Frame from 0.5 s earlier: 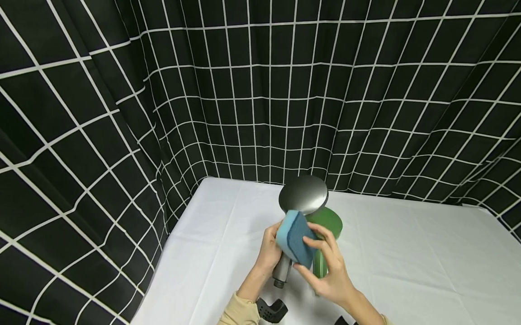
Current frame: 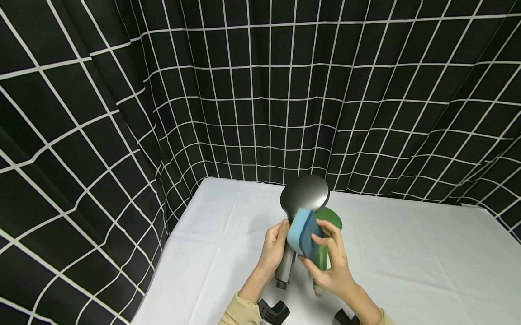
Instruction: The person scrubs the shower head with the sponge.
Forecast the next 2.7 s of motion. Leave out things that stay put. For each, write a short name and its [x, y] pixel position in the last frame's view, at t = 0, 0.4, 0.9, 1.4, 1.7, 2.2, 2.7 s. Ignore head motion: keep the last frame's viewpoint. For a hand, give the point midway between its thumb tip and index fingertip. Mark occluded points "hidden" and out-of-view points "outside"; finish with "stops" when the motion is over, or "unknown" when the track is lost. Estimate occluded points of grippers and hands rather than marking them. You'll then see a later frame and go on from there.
dark gray shower head: [300, 202] [299, 202] [300, 203] [296, 201] [295, 202] [285, 203] [276, 218]
blue sponge: [304, 233] [316, 222] [292, 272] [308, 222] [310, 222] [287, 280] [351, 252]
left hand: [296, 230] [298, 231] [295, 231] [299, 226] [298, 229] [284, 228] [278, 234]
right hand: [311, 247] [321, 238] [299, 286] [314, 236] [315, 240] [299, 294] [357, 256]

